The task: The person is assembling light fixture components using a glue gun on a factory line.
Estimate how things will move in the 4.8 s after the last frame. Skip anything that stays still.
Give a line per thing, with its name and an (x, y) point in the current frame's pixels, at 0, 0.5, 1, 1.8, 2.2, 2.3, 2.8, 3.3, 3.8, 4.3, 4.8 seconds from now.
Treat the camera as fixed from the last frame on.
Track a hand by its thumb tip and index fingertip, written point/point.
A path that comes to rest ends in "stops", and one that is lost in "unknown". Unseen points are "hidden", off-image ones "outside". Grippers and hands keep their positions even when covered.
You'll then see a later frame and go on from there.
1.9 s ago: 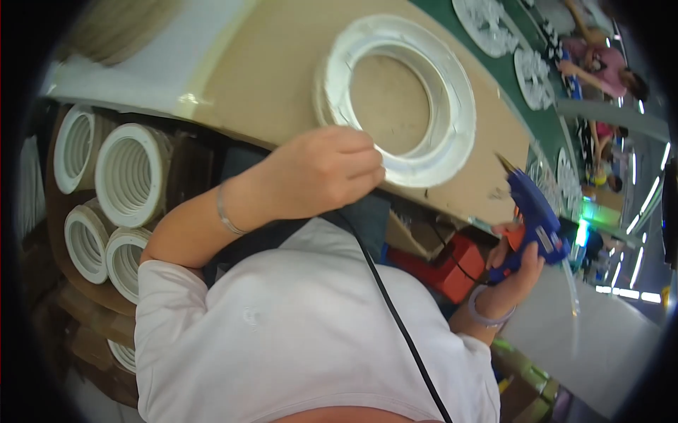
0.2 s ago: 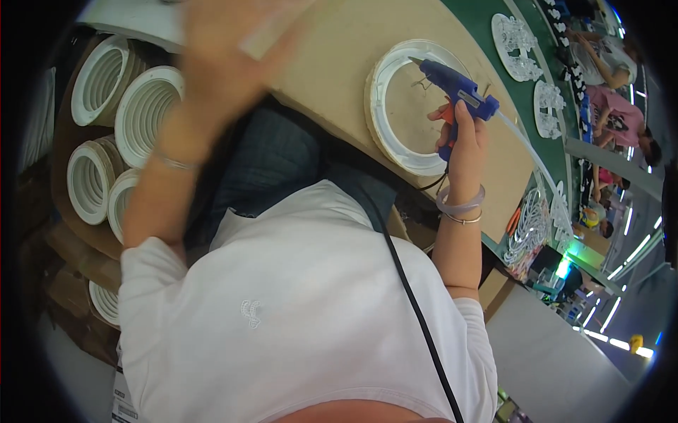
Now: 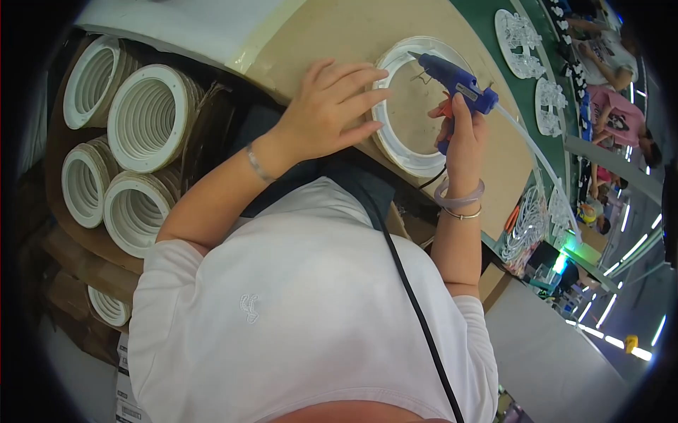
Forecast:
blue hot glue gun: (456, 85) (456, 85) (461, 91) (491, 99) (491, 99) (491, 99) (491, 106) (501, 150) (512, 157) (517, 178) (517, 183)
left hand: (371, 118)/(383, 89) (379, 124)/(383, 85) (379, 123)/(388, 86) (376, 125)/(384, 89) (376, 125)/(385, 89) (376, 125)/(385, 89) (376, 125)/(386, 88) (375, 124)/(384, 89) (419, 153)/(423, 150) (484, 108)/(485, 106) (479, 99)/(476, 96)
right hand: (459, 96)/(443, 98) (460, 97)/(444, 108) (463, 103)/(449, 114) (490, 107)/(477, 115) (489, 107)/(476, 115) (488, 108)/(476, 116) (492, 116)/(479, 124) (498, 160)/(487, 160) (513, 171)/(497, 163) (518, 192)/(502, 180) (520, 200)/(506, 186)

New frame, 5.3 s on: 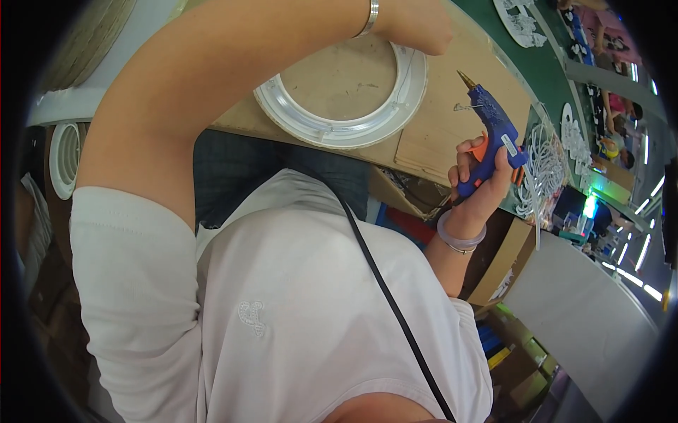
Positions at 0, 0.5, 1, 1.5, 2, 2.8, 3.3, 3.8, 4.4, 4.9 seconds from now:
blue hot glue gun: (497, 127) (471, 94) (454, 74) (453, 72) (454, 73) (448, 73) (487, 120) (445, 144) stops
left hand: (422, 35)/(417, 34) (329, 72)/(333, 74) (336, 74)/(340, 73) (331, 80)/(344, 65) (319, 91)/(334, 77) (303, 104)/(318, 88) (286, 117)/(293, 106) (306, 162)/(306, 154) (302, 161)/(300, 153) (297, 159)/(294, 152)
right hand: (505, 150)/(482, 135) (476, 112)/(460, 104) (452, 85)/(443, 95) (451, 85)/(443, 97) (452, 84)/(443, 97) (437, 84)/(441, 93) (476, 139)/(469, 133) (443, 161)/(437, 159) stops

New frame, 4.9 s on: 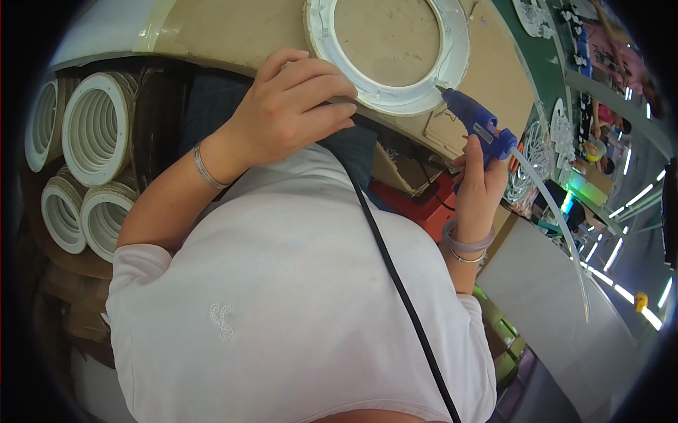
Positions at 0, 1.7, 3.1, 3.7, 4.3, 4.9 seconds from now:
blue hot glue gun: (478, 123) (444, 134) (452, 132) (450, 134) (481, 139) (419, 58)
left hand: (337, 118)/(340, 110) (338, 110)/(348, 92) unknown
right hand: (475, 138)/(469, 136) (441, 158)/(437, 151) (457, 150)/(447, 149) (453, 155)/(445, 148) (490, 158)/(471, 143) (431, 76)/(413, 75)

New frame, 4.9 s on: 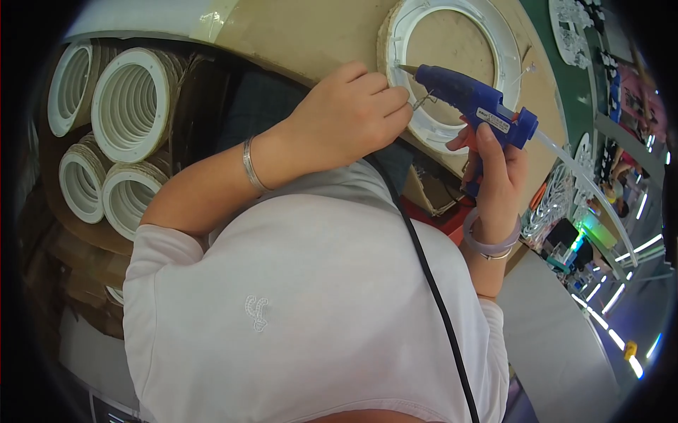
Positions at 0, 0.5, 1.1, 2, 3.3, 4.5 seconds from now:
blue hot glue gun: (477, 105) (474, 103) (477, 104) (571, 212) (534, 118) (542, 134)
stack of white rings with beige rims: (136, 105) (136, 105) (136, 105) (136, 105) (136, 105) (189, 67)
left hand: (386, 117)/(389, 112) (386, 117)/(385, 115) (388, 118)/(387, 116) (389, 68)/(378, 44) unknown
right hand: (485, 126)/(467, 118) (483, 123)/(466, 118) (487, 123)/(470, 124) (559, 224)/(551, 201) (526, 134)/(547, 129) (188, 28)/(195, 43)

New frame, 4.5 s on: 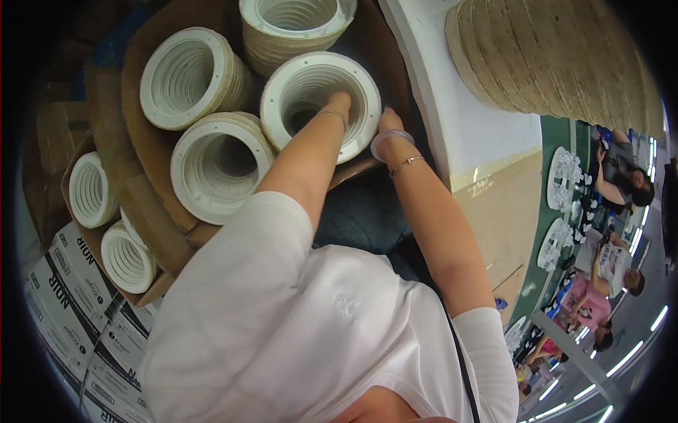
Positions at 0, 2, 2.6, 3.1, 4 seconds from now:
stack of white rings with beige rims: (321, 108) (511, 240) (532, 267) (528, 269) (539, 292)
left hand: (331, 103)/(336, 107) (504, 166)/(487, 175) (539, 256)/(526, 244) (536, 251)/(526, 237) (581, 251)/(566, 250)
right hand: (377, 100)/(359, 109) (539, 317)/(542, 290) (553, 303)/(555, 278) (549, 314)/(554, 280) (567, 306)/(568, 281)

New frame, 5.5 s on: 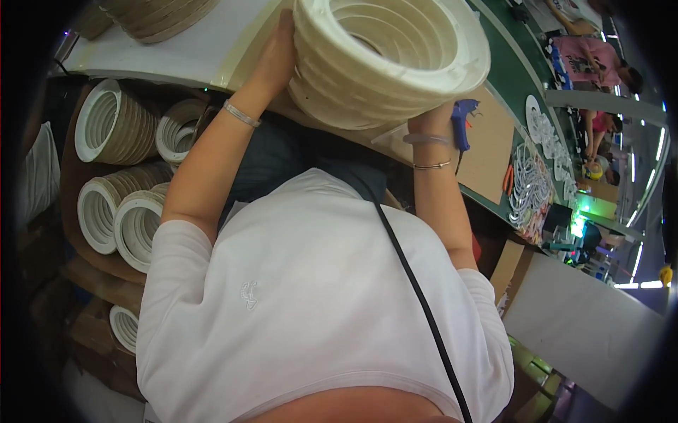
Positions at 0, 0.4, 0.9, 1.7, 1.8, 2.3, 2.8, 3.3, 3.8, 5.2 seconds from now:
blue hot glue gun: (461, 118) (461, 118) (461, 118) (461, 118) (461, 118) (448, 112) (434, 105) (442, 109) stops
stack of white rings with beige rims: (387, 44) (404, 57) (414, 46) (390, 54) (389, 59) (376, 75) (313, 48) (286, 49) (267, 65) (457, 97)
bundle of white wires: (529, 185) (529, 185) (529, 185) (529, 185) (529, 185) (529, 185) (529, 185) (524, 180) (518, 177) (498, 157)
left hand: (283, 15)/(303, 11) (284, 8)/(315, 2) outside/(316, 2) (266, 16)/(308, 9) (267, 23)/(303, 23) (280, 72)/(303, 69) (290, 69)/(292, 53) (262, 77)/(265, 58) (222, 86)/(223, 68) (435, 335)/(432, 323)
right hand: (451, 70)/(438, 54) (469, 82)/(450, 62) (465, 86)/(442, 66) (429, 97)/(418, 85) (423, 99)/(412, 88) (455, 124)/(464, 113) (437, 133)/(451, 118) (525, 171)/(531, 187) (515, 164)/(517, 172) (525, 151)/(525, 150)

